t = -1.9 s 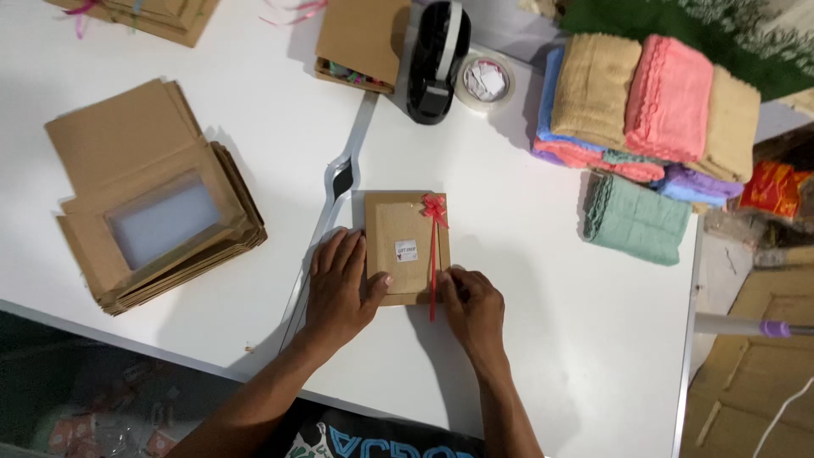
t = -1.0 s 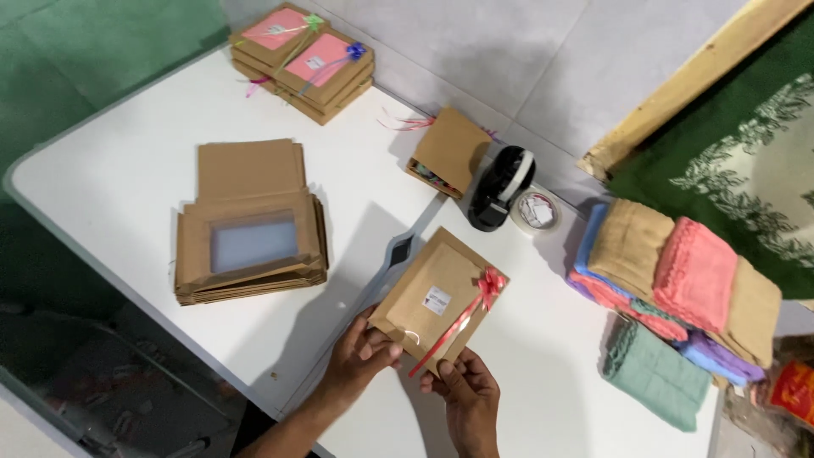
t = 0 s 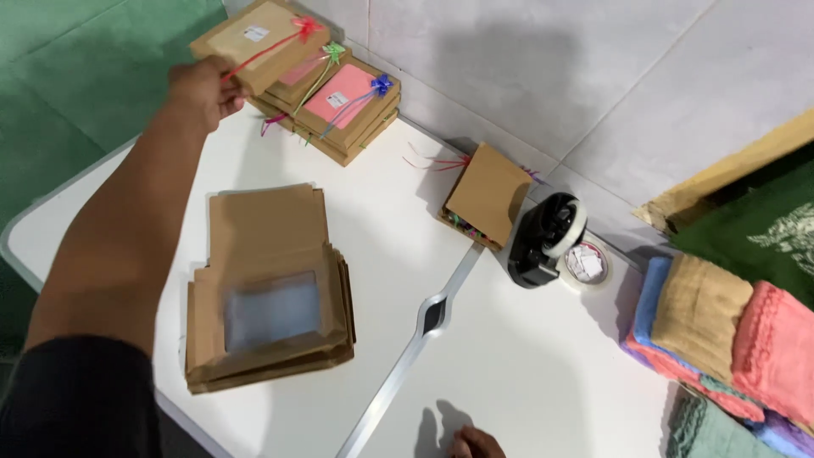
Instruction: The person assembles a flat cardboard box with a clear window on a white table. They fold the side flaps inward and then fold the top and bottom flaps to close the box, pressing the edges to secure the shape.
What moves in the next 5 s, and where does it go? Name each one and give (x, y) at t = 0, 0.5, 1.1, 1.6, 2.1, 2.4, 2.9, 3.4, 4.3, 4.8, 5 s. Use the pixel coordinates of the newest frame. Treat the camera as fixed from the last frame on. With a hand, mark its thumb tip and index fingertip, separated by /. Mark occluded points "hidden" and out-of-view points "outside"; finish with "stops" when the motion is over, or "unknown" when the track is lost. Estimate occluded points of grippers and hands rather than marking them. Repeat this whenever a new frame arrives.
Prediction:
brown gift box with red ribbon: (261, 42) (290, 47) (333, 103) (333, 103) (333, 103) (333, 103) hidden hidden hidden hidden hidden
flat cardboard box with clear window: (267, 282) (267, 282) (267, 282) (256, 303) (363, 336) (572, 457) outside (504, 445) (503, 446) (509, 439) (511, 437)
left hand: (233, 63)/(236, 70) (259, 68)/(261, 76) (252, 207)/(211, 221) (187, 327)/(166, 355) (304, 371)/(294, 355) (471, 457)/(462, 449) outside/(502, 441) outside/(470, 430) outside/(470, 433) outside/(469, 423) outside

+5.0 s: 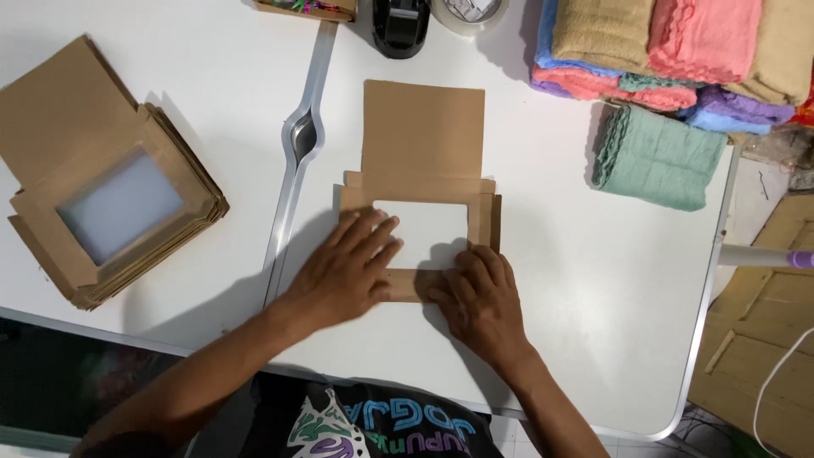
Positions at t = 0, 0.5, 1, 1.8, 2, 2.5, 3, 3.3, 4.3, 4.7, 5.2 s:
flat cardboard box with clear window: (421, 191) (420, 196) (399, 190) (403, 179) (410, 178) (424, 179) stops
left hand: (397, 291)/(398, 243) (400, 299)/(395, 248) (368, 291)/(374, 241) (374, 272)/(385, 265) (373, 268)/(382, 266) (379, 289)/(377, 279) (387, 297)/(386, 279) (383, 297)/(386, 275) (385, 326)/(382, 284) (387, 302)/(379, 279) (382, 302)/(379, 279)
right hand: (429, 289)/(447, 276) (419, 301)/(452, 310) (479, 304)/(503, 328) (430, 277)/(416, 269) (434, 278)/(418, 269) (448, 291)/(446, 282) (390, 308)/(398, 284) (445, 309)/(457, 286) (449, 307)/(456, 286) (421, 300)/(436, 280) (415, 301)/(416, 284)

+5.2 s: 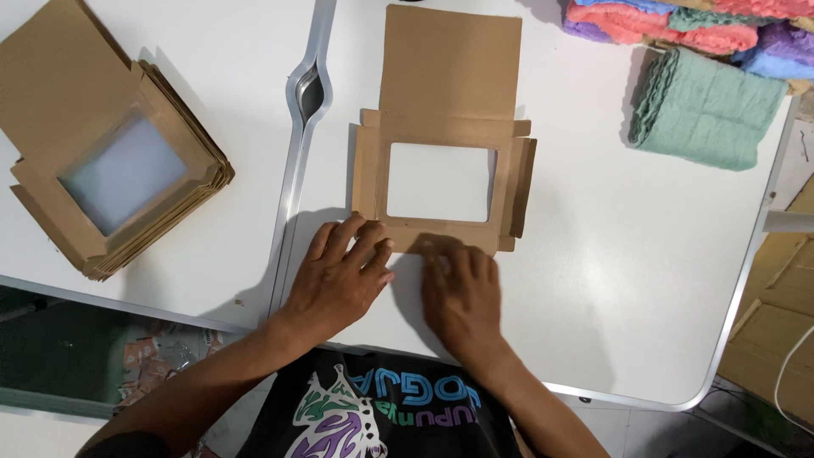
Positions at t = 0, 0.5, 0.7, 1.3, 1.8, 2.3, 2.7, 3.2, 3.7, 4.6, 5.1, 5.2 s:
flat cardboard box with clear window: (445, 134) (445, 136) (443, 137) (445, 136) (444, 138) (444, 140) (447, 142) (440, 140) (438, 142) (430, 142) (440, 142) (439, 141)
left hand: (393, 270)/(389, 245) (389, 271)/(387, 246) (392, 272)/(385, 247) (454, 314)/(456, 268) (386, 310)/(382, 261) (396, 286)/(380, 253) (402, 288)/(383, 256) (399, 284)/(389, 251) (428, 256)/(430, 247) (477, 249)/(496, 218) (402, 268)/(392, 249) (398, 254)/(381, 254)
right hand: (427, 270)/(429, 251) (450, 279)/(461, 252) (471, 276)/(484, 254) (476, 274)/(486, 253) (475, 274)/(484, 254) (475, 274)/(485, 255) (475, 275)/(487, 256) (473, 275)/(484, 253) (493, 267)/(489, 247) (487, 272)/(485, 254) (480, 262)/(481, 251) (483, 255)/(483, 254)

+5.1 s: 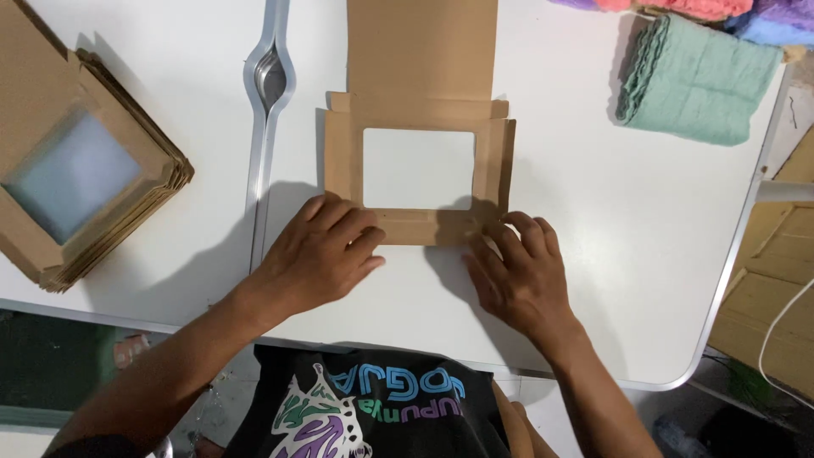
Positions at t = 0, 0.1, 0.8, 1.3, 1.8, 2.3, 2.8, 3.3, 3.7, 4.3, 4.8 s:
left hand: (385, 258)/(373, 239) (380, 243)/(362, 244) (385, 229)/(374, 221) (389, 232)/(376, 216) (390, 230)/(383, 216) (418, 297)/(421, 248) (393, 285)/(386, 242) (386, 275)/(383, 238) (394, 277)/(381, 239) (441, 301)/(461, 254) (366, 294)/(370, 249)
right hand: (467, 248)/(468, 237) (469, 241)/(470, 240) (446, 238)/(443, 233) (417, 261)/(411, 231) (468, 256)/(474, 232) (473, 255)/(477, 232) (446, 256)/(449, 231) (421, 265)/(424, 236) (467, 259)/(473, 234) stops

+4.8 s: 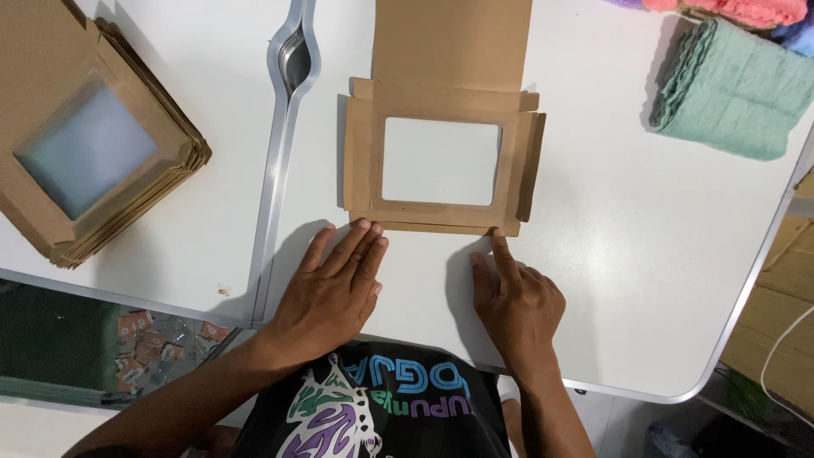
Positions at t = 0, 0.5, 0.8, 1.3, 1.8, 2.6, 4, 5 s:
left hand: (377, 286)/(385, 240) (392, 263)/(400, 229) (394, 266)/(391, 232) (420, 276)/(412, 238) (422, 298)/(425, 250) (396, 261)/(396, 225) (394, 262)/(393, 228) (405, 290)/(407, 239)
right hand: (480, 255)/(493, 232) (410, 258)/(403, 224) (424, 261)/(431, 230) (479, 255)/(490, 233) (483, 257)/(494, 235) (473, 236)/(495, 229) (483, 236)/(489, 271) (509, 238)/(508, 277)

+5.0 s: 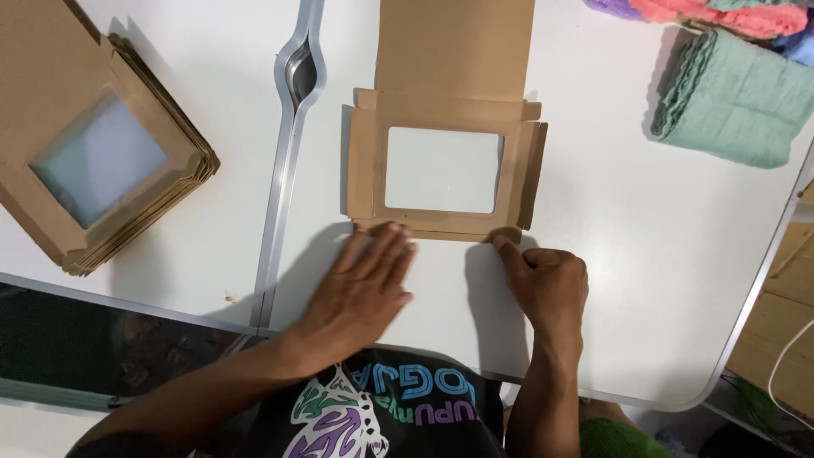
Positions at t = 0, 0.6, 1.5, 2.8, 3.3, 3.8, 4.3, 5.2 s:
left hand: (409, 298)/(411, 247) (394, 233)/(383, 232) (393, 216)/(386, 203) (399, 219)/(382, 209) (409, 214)/(383, 200) (400, 197)/(388, 196) (406, 208)/(383, 199) (408, 218)/(384, 197)
right hand: (514, 245)/(513, 285) (485, 247)/(483, 234) (491, 221)/(489, 223) (479, 249)/(486, 220) (457, 228)/(470, 229) (376, 230)/(404, 243) (424, 238)/(437, 259) (502, 241)/(508, 278)

